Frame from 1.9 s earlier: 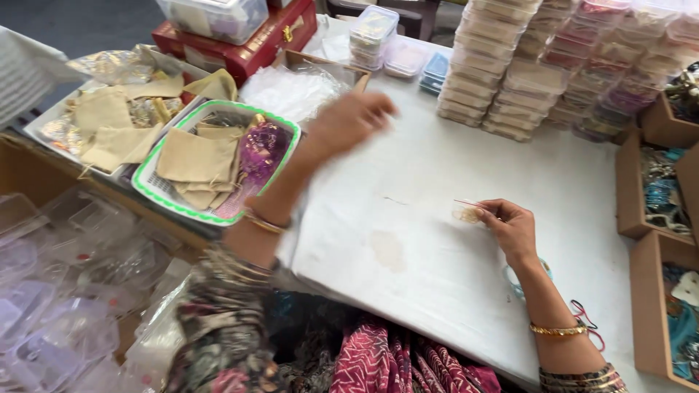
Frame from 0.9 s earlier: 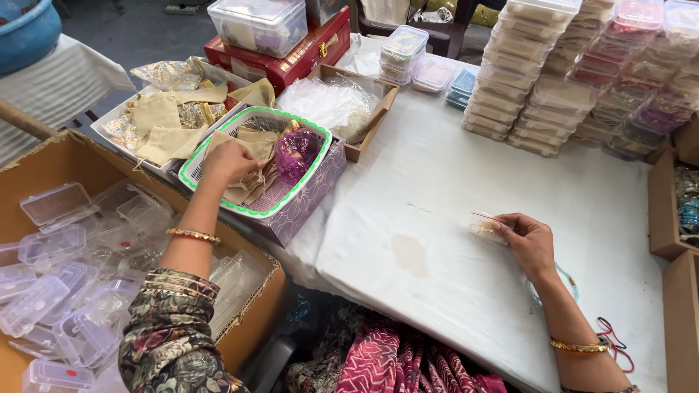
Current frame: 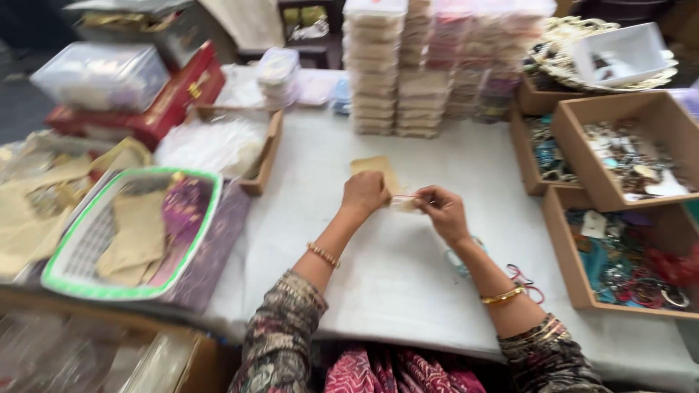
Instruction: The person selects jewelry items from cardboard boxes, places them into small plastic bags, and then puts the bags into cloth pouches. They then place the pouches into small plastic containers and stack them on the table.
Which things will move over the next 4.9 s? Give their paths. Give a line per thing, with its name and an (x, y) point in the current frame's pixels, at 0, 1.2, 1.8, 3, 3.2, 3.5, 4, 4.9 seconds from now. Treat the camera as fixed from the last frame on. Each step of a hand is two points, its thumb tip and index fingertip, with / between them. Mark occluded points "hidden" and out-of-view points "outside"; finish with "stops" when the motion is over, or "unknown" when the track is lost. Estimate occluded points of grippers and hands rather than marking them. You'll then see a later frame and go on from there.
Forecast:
small clear plastic bag with jewelry: (405, 203) (429, 201) hidden hidden hidden hidden hidden hidden
beige cloth drawstring pouch: (377, 171) (391, 177) (410, 183) (434, 176) (426, 169) (401, 184) (396, 180) (384, 191)
left hand: (385, 189)/(380, 188) (417, 201)/(411, 197) (408, 189)/(407, 188) (387, 165)/(394, 162) (380, 162)/(388, 162) (385, 167)/(392, 153) (387, 188)/(387, 177) (382, 194)/(373, 183)
right hand: (416, 200)/(416, 195) (427, 191)/(431, 186) (428, 187)/(443, 175) (452, 175)/(456, 173) (445, 162)/(449, 161) (427, 159)/(431, 159) (407, 190)/(409, 180) (396, 193)/(393, 172)

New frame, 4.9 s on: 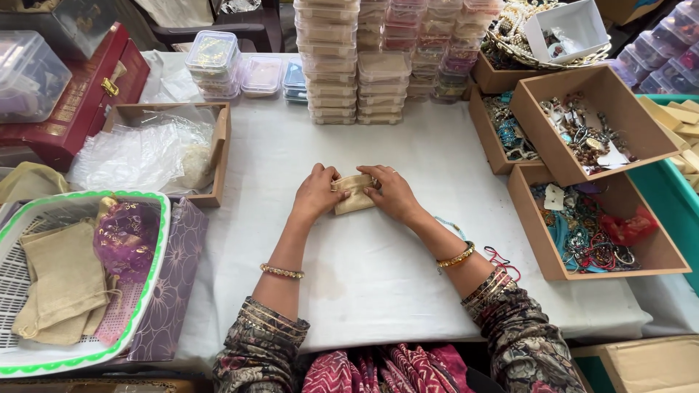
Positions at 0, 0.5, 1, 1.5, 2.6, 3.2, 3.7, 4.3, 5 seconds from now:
beige cloth drawstring pouch: (353, 193) (362, 170) (372, 160) (364, 164) (366, 164) (371, 166) (357, 169) (383, 173) (354, 205)
small clear hinged plastic container: hidden hidden hidden hidden hidden outside (293, 185) (341, 195) (353, 199)
left hand: (348, 193)/(337, 182) (351, 178)/(348, 172) (350, 194)/(366, 185) (267, 153)/(283, 151) outside outside (281, 208)/(269, 186) (326, 202)/(313, 183) (333, 201)/(343, 187)
right hand: (364, 191)/(359, 169) (367, 174)/(371, 167) (376, 167)/(366, 169) (373, 171)/(369, 166) (382, 162)/(376, 156) (385, 167)/(382, 161) (364, 169)/(360, 164) (394, 176)/(385, 167) (356, 194)/(356, 177)

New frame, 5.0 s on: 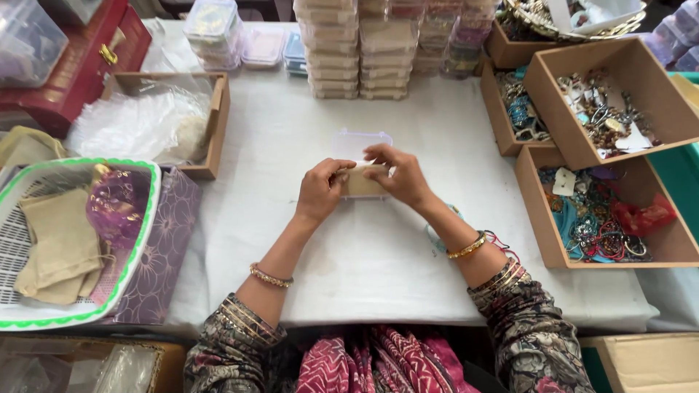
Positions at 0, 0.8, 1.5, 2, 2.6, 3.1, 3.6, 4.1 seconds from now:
beige cloth drawstring pouch: (365, 181) (367, 185) (371, 184) (360, 184) (364, 188) (362, 180) (389, 20) (388, 25)
small clear hinged plastic container: (364, 175) (366, 177) (364, 173) (360, 178) (363, 185) (362, 179) (389, 18) (389, 22)
left hand: (343, 177)/(354, 163) (348, 178)/(357, 173) (356, 183)/(360, 175) (318, 158)/(323, 149) (350, 206)/(353, 181) (354, 205)/(358, 158) (359, 207)/(354, 168) (361, 210)/(357, 171)
right hand: (367, 170)/(367, 152) (381, 180)/(378, 173) (393, 178)/(383, 183) (386, 151)/(393, 124) (382, 212)/(372, 184) (391, 194)/(372, 171) (407, 39)/(399, 7) (408, 44)/(404, 9)

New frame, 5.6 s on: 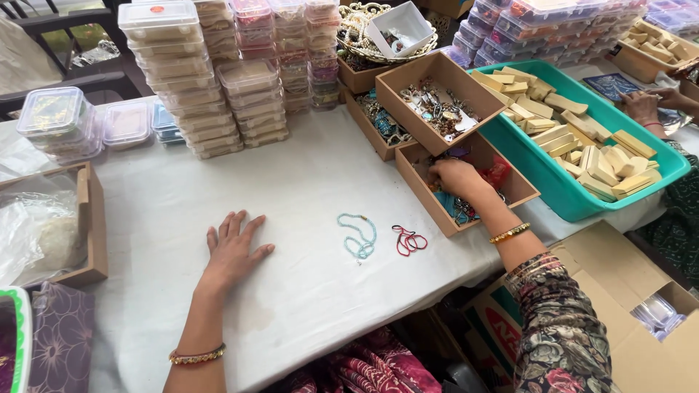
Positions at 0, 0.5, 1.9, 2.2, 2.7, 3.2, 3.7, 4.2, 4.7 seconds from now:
dark blue bead bracelet: hidden (480, 133) (299, 239) (300, 237) (300, 237) (300, 237) (302, 240) stops
orange bead bracelet: hidden hidden hidden hidden (432, 191) (434, 190) (460, 163) (444, 172) (430, 186)
teal fabric pouches: (446, 202) (446, 202) (461, 188) (458, 183) (468, 157) (459, 163) stops
left hand: (273, 249)/(262, 220) (272, 245)/(260, 215) (308, 225)/(313, 215) (308, 224)/(312, 215) (308, 224)/(313, 216) (309, 225)/(313, 217) (311, 228)/(315, 219) (314, 230)/(319, 220) (318, 230)/(323, 221)
right hand: (437, 182)/(431, 175) (485, 85)/(480, 80) (505, 160)/(495, 158) (501, 173)/(484, 157) (480, 165)/(475, 160) (437, 203)/(432, 182) (459, 164)/(458, 163) (447, 170)/(443, 166) (439, 186)/(431, 177)

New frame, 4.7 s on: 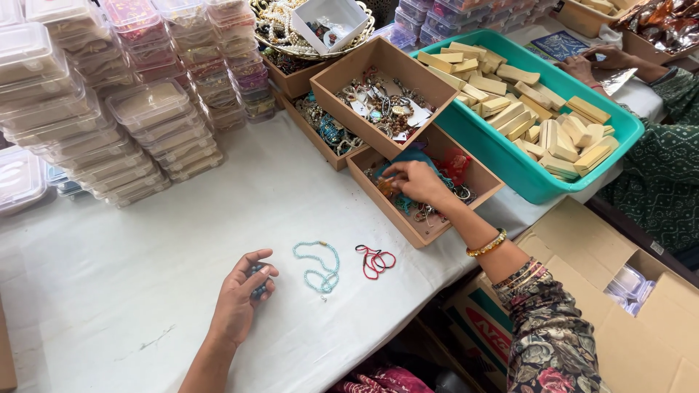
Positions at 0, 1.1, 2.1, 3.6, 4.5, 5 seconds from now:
light blue bead necklace: (318, 266) (318, 266) (318, 266) (318, 266) (407, 204) (420, 197)
green bead strand: (404, 204) (431, 147) (352, 255) hidden hidden hidden
right hand: (396, 185)/(386, 176) (428, 150)/(424, 141) (352, 258)/(343, 254) (338, 292)/(308, 272) (417, 203)/(413, 195) (428, 187)/(423, 179)

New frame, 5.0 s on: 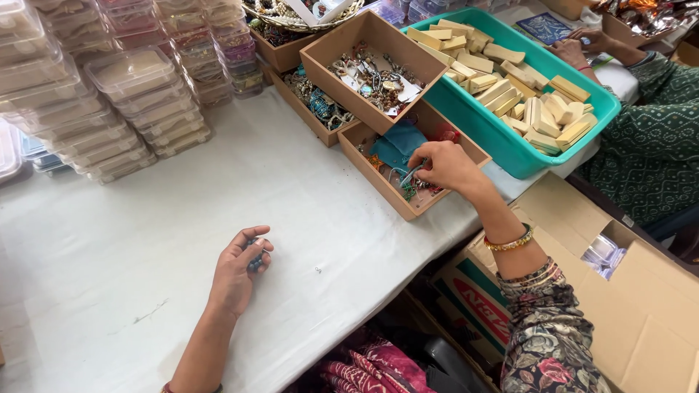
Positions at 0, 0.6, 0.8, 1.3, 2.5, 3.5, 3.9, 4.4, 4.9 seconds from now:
dark blue bead bracelet: (255, 258) (255, 258) (255, 259) (256, 257) (215, 251) (228, 243) (205, 248) (238, 227) hidden
left hand: (262, 241)/(269, 231) (263, 243)/(270, 233) (263, 244)/(270, 233) (264, 242)/(272, 233) (167, 233)/(202, 222) (228, 248)/(232, 226) (164, 233)/(196, 214) (218, 240)/(206, 221) (241, 248)/(239, 244)
right hand: (419, 167)/(414, 160) (451, 170)/(432, 141) (446, 153)/(430, 129) (447, 129)/(438, 127) (229, 259)/(202, 240) (230, 211)/(214, 213) (218, 228)/(200, 235) (230, 226)/(221, 212) (211, 249)/(203, 255)

